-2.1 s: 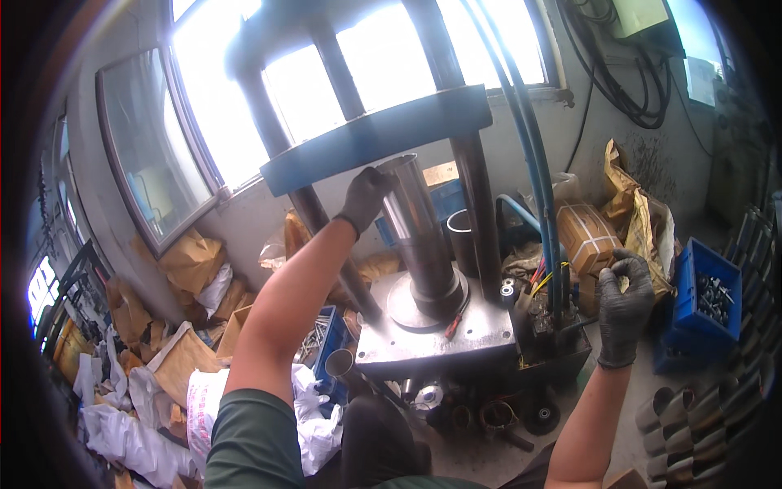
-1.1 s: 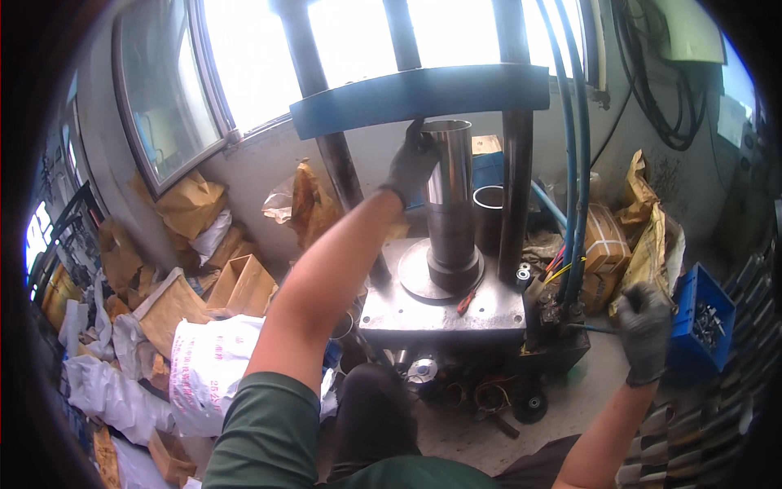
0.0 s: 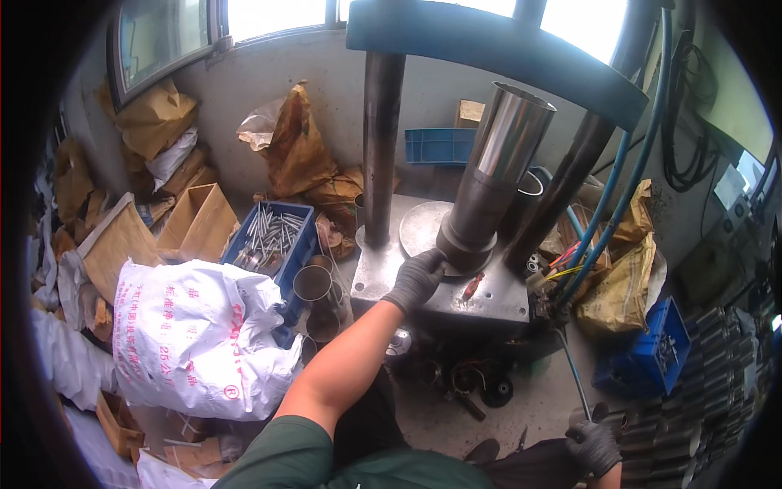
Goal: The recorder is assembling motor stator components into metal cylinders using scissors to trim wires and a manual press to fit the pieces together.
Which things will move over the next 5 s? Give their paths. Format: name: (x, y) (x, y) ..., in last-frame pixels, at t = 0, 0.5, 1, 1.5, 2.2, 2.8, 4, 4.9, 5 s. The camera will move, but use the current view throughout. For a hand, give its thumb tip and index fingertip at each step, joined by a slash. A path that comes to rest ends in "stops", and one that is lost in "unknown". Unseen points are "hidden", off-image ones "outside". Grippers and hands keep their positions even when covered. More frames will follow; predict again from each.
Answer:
press control lever rod: (574, 373) (575, 372) (578, 372) (597, 338) (575, 371) (575, 367) (576, 368) (578, 359) (580, 367)
small orange-handled screwdriver: (472, 287) (471, 288) (493, 273) (498, 277) stops
left hand: (441, 262)/(439, 262) (467, 297)/(470, 285) (494, 308)/(493, 292) (484, 278)/(479, 258) (469, 267)/(463, 240) (468, 267)/(463, 246) stops
right hand: (568, 439)/(571, 435) (575, 429)/(580, 424) (584, 429)/(587, 426) (656, 334)/(654, 324) (580, 435)/(579, 431) (586, 429)/(586, 424) (585, 428)/(585, 424) (599, 412)/(596, 398) (593, 425)/(588, 412)

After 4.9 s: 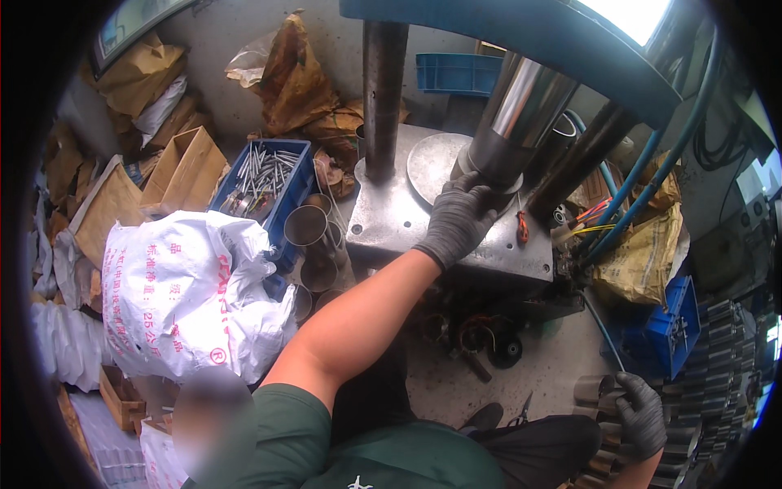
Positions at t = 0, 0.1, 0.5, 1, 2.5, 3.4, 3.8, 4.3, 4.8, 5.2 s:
press control lever rod: (605, 334) (605, 343) (605, 339) (605, 339) (608, 335) (636, 322) (645, 288) (649, 289) stops
small orange-handled screwdriver: (522, 226) (522, 226) (522, 226) (522, 226) (522, 226) (522, 226) (522, 226) (522, 226) (523, 212) (523, 200)
left hand: (492, 210)/(491, 191) (493, 210)/(491, 191) (492, 212)/(490, 190) (491, 212)/(489, 190) (493, 211)/(491, 190) (482, 211)/(481, 186) (464, 259)/(463, 235) (485, 324)/(513, 301) (526, 261)/(527, 231) (517, 278)/(522, 243)
right hand: (620, 400)/(619, 383) (611, 412)/(608, 396) (611, 410)/(609, 396) (615, 408)/(609, 397) (623, 402)/(617, 391) (698, 319)/(702, 302) (712, 236)/(717, 220) (714, 249)/(711, 229) (699, 243)/(705, 242) (697, 241)/(720, 219)

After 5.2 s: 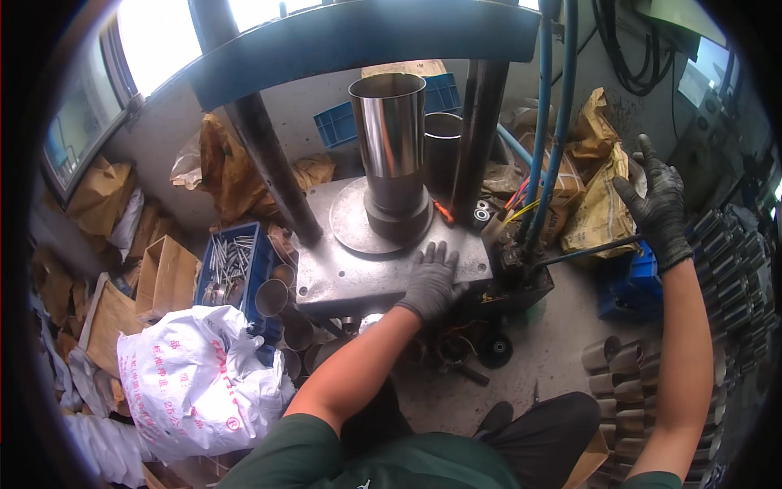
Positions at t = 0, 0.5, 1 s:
press control lever rod: (590, 251) (585, 263) (543, 298)
left hand: (463, 285)/(456, 252) (480, 329)/(489, 303) (491, 306)/(498, 280)
right hand: (623, 179)/(642, 142) (640, 204)/(643, 198) (580, 313)/(586, 290)

